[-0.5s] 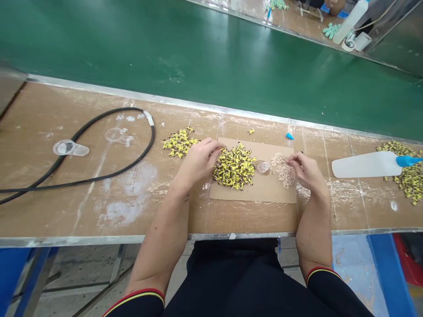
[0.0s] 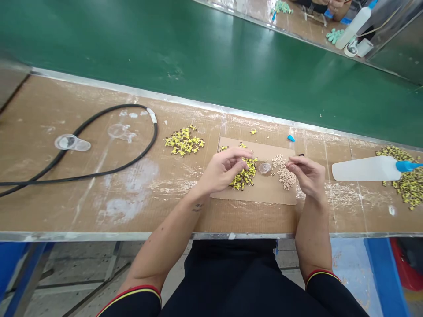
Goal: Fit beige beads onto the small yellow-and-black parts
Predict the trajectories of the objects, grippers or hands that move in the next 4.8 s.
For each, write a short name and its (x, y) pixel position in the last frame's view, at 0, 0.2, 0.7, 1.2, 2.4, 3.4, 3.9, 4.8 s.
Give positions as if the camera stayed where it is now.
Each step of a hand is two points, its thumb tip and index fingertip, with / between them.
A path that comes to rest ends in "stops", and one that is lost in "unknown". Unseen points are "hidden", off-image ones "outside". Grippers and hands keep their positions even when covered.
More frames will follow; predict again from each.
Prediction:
small yellow-and-black part: hidden hidden (264, 177) (262, 175) (245, 153) (258, 167) (263, 174) (263, 174)
left hand: (247, 164)/(251, 161) (260, 172)/(266, 173) (266, 178)/(267, 182) (260, 173)/(259, 179) (246, 156)/(244, 149) (262, 169)/(255, 167) (269, 176)/(263, 174) (261, 174)/(264, 177)
right hand: (288, 167)/(287, 162) (284, 171)/(282, 171) (265, 181)/(266, 181) (267, 176)/(263, 177) (270, 167)/(267, 168) (275, 169)/(274, 170) (265, 173)/(265, 176) (263, 173)/(263, 174)

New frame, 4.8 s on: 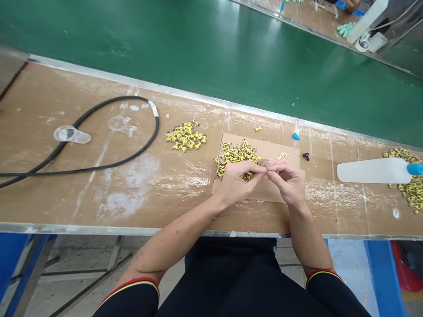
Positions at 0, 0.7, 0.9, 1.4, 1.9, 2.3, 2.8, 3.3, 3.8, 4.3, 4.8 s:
small yellow-and-black part: (267, 173) (268, 173) (251, 161) hidden hidden hidden hidden hidden hidden hidden hidden
left hand: (265, 172)/(269, 176) (265, 175)/(268, 175) (248, 162)/(252, 161) (191, 133)/(194, 127) (230, 158)/(232, 159) (230, 157)/(232, 160) (238, 155)/(242, 158) (257, 170)/(267, 177) (269, 178)/(267, 181) (270, 180)/(269, 181) (269, 182)/(266, 185)
right hand: (267, 172)/(267, 173) (269, 176)/(268, 169) (288, 167)/(289, 156) (292, 164)/(293, 162) (287, 169)/(286, 172) (289, 167)/(290, 171) (292, 165)/(292, 167) (278, 172)/(278, 166) (271, 178)/(271, 171) (270, 179)/(272, 179) (265, 185)/(266, 183)

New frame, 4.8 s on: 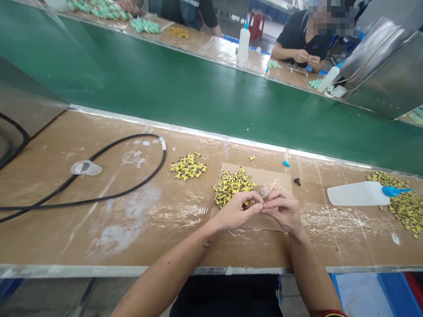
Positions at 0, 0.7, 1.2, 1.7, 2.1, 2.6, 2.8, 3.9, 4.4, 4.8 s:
small yellow-and-black part: hidden hidden hidden hidden hidden (240, 178) (240, 178) (239, 180) (240, 180) (247, 186)
left hand: (265, 207)/(262, 211) (260, 199)/(250, 204) unknown
right hand: (261, 211)/(262, 209) (248, 203)/(249, 201) (240, 200)/(243, 196) (262, 196)/(260, 196) (274, 193)/(271, 195) (273, 192)/(270, 195) (271, 193)/(268, 197) (269, 193)/(266, 195) (269, 193)/(267, 195) (272, 194)/(271, 196)

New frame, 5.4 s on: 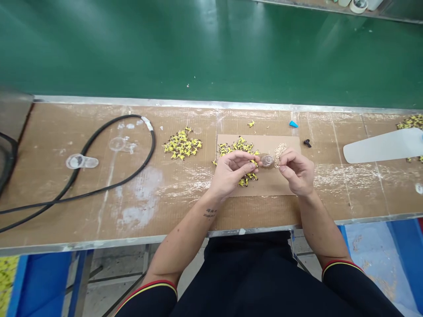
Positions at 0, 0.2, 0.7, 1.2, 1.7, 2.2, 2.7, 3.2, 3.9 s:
small yellow-and-black part: (254, 164) (255, 163) (255, 164) (256, 165) (261, 164) (266, 169) stops
left hand: (259, 166)/(255, 160) (259, 165)/(254, 160) (262, 172)/(256, 162) (264, 176)/(259, 163) (266, 168)/(263, 167) (271, 173)/(269, 171) (273, 173)/(269, 173) (271, 173)/(270, 173) (263, 173)/(267, 175)
right hand: (278, 166)/(279, 170) (279, 166)/(280, 171) (278, 168)/(278, 171) (277, 167)/(277, 171) (275, 167)/(276, 171) (269, 169)/(270, 172) (269, 169)/(269, 172) stops

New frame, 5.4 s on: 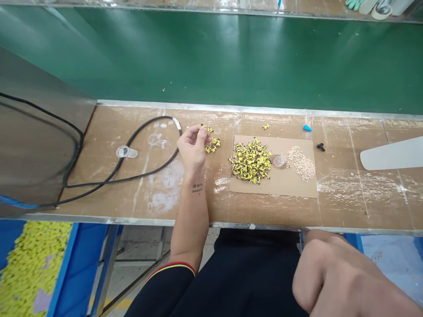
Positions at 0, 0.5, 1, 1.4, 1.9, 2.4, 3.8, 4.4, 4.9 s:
small yellow-and-black part: hidden hidden hidden hidden hidden hidden (268, 160) (269, 161) (277, 164)
left hand: (207, 125)/(204, 129) (205, 135)/(202, 134) (205, 139)/(205, 141) (243, 157)/(246, 151) (241, 157)/(243, 161) (242, 156)/(244, 159) (271, 162)/(268, 156) (275, 166)/(271, 160) (273, 167)/(278, 165)

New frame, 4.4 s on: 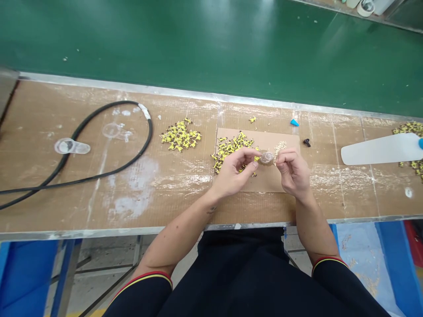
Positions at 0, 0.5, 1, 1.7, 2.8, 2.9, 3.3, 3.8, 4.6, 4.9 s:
small yellow-and-black part: (256, 158) (264, 162) (263, 164) (263, 165) (264, 165) (264, 166) (268, 170) (260, 161) hidden hidden
left hand: (262, 164)/(258, 158) (260, 165)/(265, 163) (260, 168)/(258, 149) (259, 166)/(266, 154) (257, 169)/(256, 158) (258, 170)/(257, 161) (260, 175)/(260, 169) (251, 164)/(257, 157) unknown
right hand: (278, 162)/(275, 166) (274, 165)/(271, 167) (268, 165)/(266, 168) (266, 165)/(265, 168) (267, 168)/(265, 163) (267, 172)/(267, 162) (267, 172)/(268, 173) (266, 168)/(266, 164) (303, 143)/(300, 144) (286, 151)/(285, 153)

